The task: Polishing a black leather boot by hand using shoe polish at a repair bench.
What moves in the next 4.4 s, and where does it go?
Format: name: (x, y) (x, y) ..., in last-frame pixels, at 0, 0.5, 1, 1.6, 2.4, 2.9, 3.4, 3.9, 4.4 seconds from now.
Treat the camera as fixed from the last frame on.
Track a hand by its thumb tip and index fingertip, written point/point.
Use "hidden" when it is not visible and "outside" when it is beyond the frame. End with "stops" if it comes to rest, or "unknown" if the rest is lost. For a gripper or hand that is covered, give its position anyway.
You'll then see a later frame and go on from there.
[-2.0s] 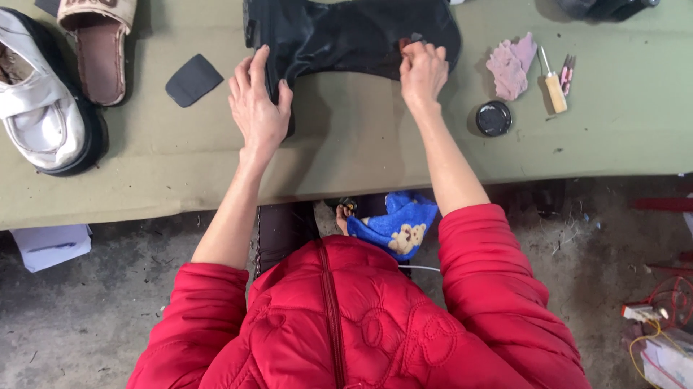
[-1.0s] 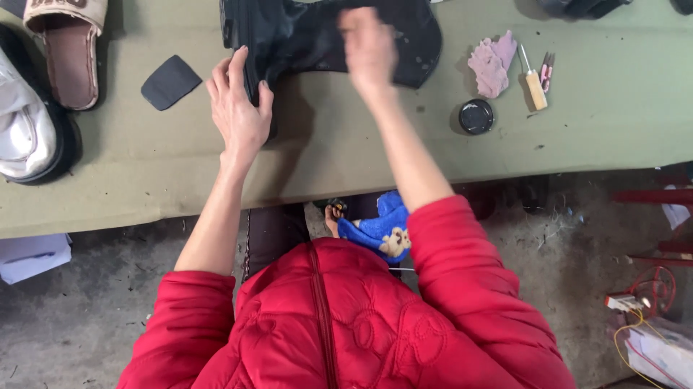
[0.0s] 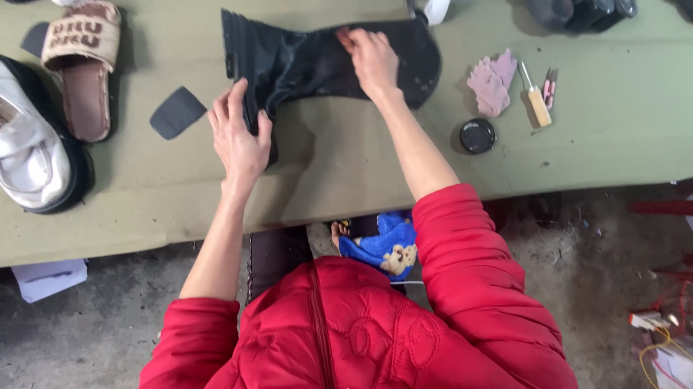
tall black leather boot: (309, 67) (305, 65) (302, 69) (307, 71) (318, 65) (305, 68) (308, 70) (305, 82) (306, 84)
small reddish-brown polishing sponge: (344, 37) (380, 21) (359, 26) (288, 68) (280, 21) (264, 20) (247, 67) (261, 128) (266, 112)
left hand: (259, 114)/(244, 83) (260, 114)/(245, 83) (262, 116)/(245, 86) (262, 116)/(244, 86) (263, 117)/(247, 85) (264, 115)/(246, 85) (251, 109)/(238, 81) (234, 109)/(232, 81) (236, 109)/(234, 83)
right hand: (357, 43)/(354, 39) (386, 24)/(379, 32) (365, 42)/(361, 33) (291, 65)/(285, 64) (285, 33)/(281, 13) (275, 27)/(266, 24) (265, 68)/(254, 69) (274, 133)/(265, 133) (275, 120)/(268, 118)

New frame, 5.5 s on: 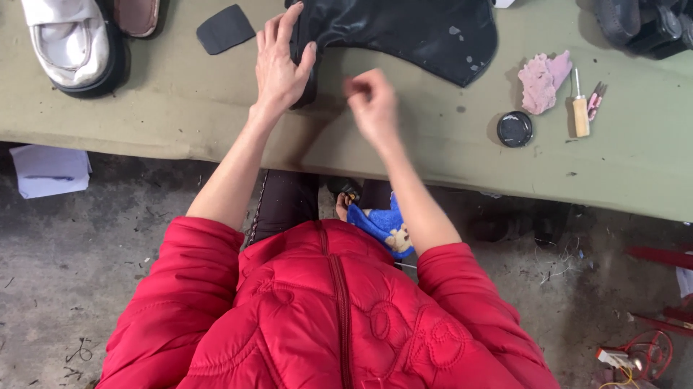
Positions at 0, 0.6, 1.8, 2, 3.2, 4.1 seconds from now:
tall black leather boot: (374, 24) (372, 25) (309, 9) (309, 3) (312, 40) (312, 42)
small reddish-brown polishing sponge: (352, 86) (462, 58) (402, 2) outside (350, 98) (354, 108)
left hand: (311, 45)/(299, 5) (311, 57)/(294, 5) outside/(342, 14) (315, 2)/(319, 30) (351, 41)/(336, 46) (347, 43)/(333, 54)
right hand: (356, 93)/(353, 85) (464, 51)/(468, 63) (412, 4)/outside outside (367, 101)/(359, 100) (367, 106)/(360, 103)

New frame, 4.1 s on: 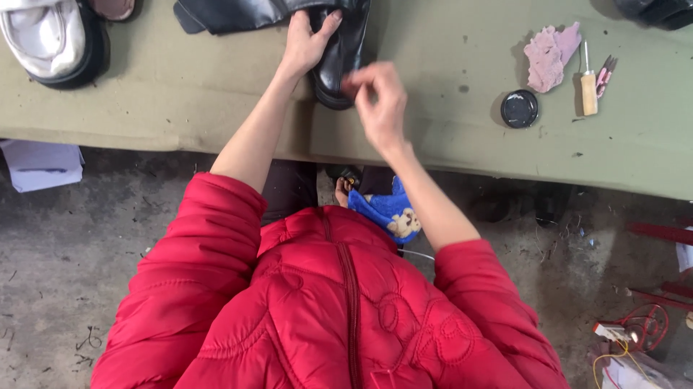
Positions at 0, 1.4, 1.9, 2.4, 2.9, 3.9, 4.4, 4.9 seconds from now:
tall black leather boot: (303, 13) outside outside outside outside outside (296, 1) (289, 1)
small reddish-brown polishing sponge: (350, 85) (320, 98) (330, 95) outside (365, 15) outside (354, 60) (345, 39)
left hand: (341, 13)/(327, 26) (343, 14)/(333, 18) (341, 13)/(330, 17) (338, 7)/(321, 15) (328, 8)/(323, 15) (329, 1)/outside (329, 1)/outside (334, 1)/(325, 7)
right hand: (364, 83)/(356, 80) (328, 92)/(321, 95) (347, 87)/(333, 88) outside (375, 12)/(371, 6) (370, 9)/outside (370, 68)/(360, 63) (364, 38)/(348, 37)

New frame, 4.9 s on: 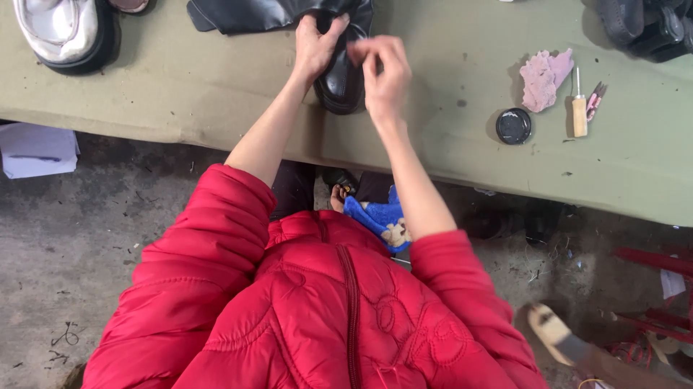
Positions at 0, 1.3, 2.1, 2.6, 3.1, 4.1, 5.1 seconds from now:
tall black leather boot: (303, 13) (317, 26) (308, 13) (309, 12) (307, 12) (313, 27) (311, 11)
small reddish-brown polishing sponge: (355, 52) (330, 43) (329, 83) (377, 22) (355, 88) (487, 78) (525, 107)
left hand: (345, 16)/(336, 21) (334, 21)/(330, 24) (334, 22)/(334, 23) (336, 20)/(332, 26) (340, 21)/(332, 29) (331, 18)/(321, 24) (332, 13)/(325, 14)
right hand: (373, 51)/(358, 50) (346, 51)/(333, 51) (342, 78)/(330, 78) (388, 32)/(384, 22) (364, 96)/(361, 90) (490, 93)/(489, 85) (522, 103)/(526, 101)

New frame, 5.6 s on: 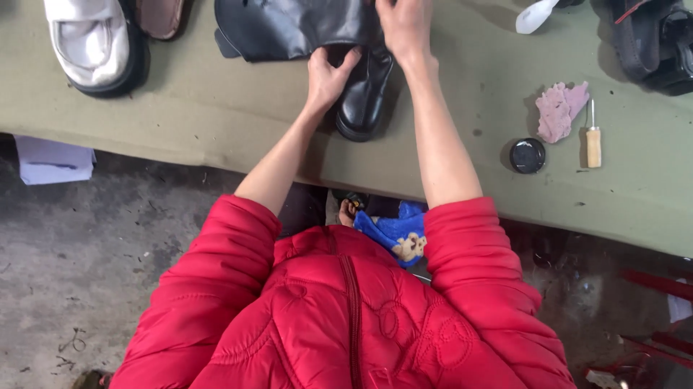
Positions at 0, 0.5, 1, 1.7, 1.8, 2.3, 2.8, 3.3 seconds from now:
tall black leather boot: (323, 32) (330, 38) (334, 42) (335, 45) (333, 47) (335, 46) (338, 50) (336, 54)
small reddish-brown polishing sponge: (496, 119) (444, 95) (387, 69) (368, 103) (387, 83) (374, 111) (355, 65) (346, 65)
left hand: (358, 49)/(349, 48) (360, 50)/(353, 50) (361, 48)/(351, 48) (359, 51)/(344, 55) (358, 49)/(342, 55) (358, 49)/(341, 55) (342, 44)/(342, 58) (340, 44)/(337, 59)
right hand: (398, 19)/(396, 16) (419, 24)/(413, 27) (403, 72)/(394, 69) (388, 101)/(378, 101) (404, 91)/(395, 85) (385, 124)/(380, 117) (369, 67)/(361, 67) (356, 72)/(348, 76)

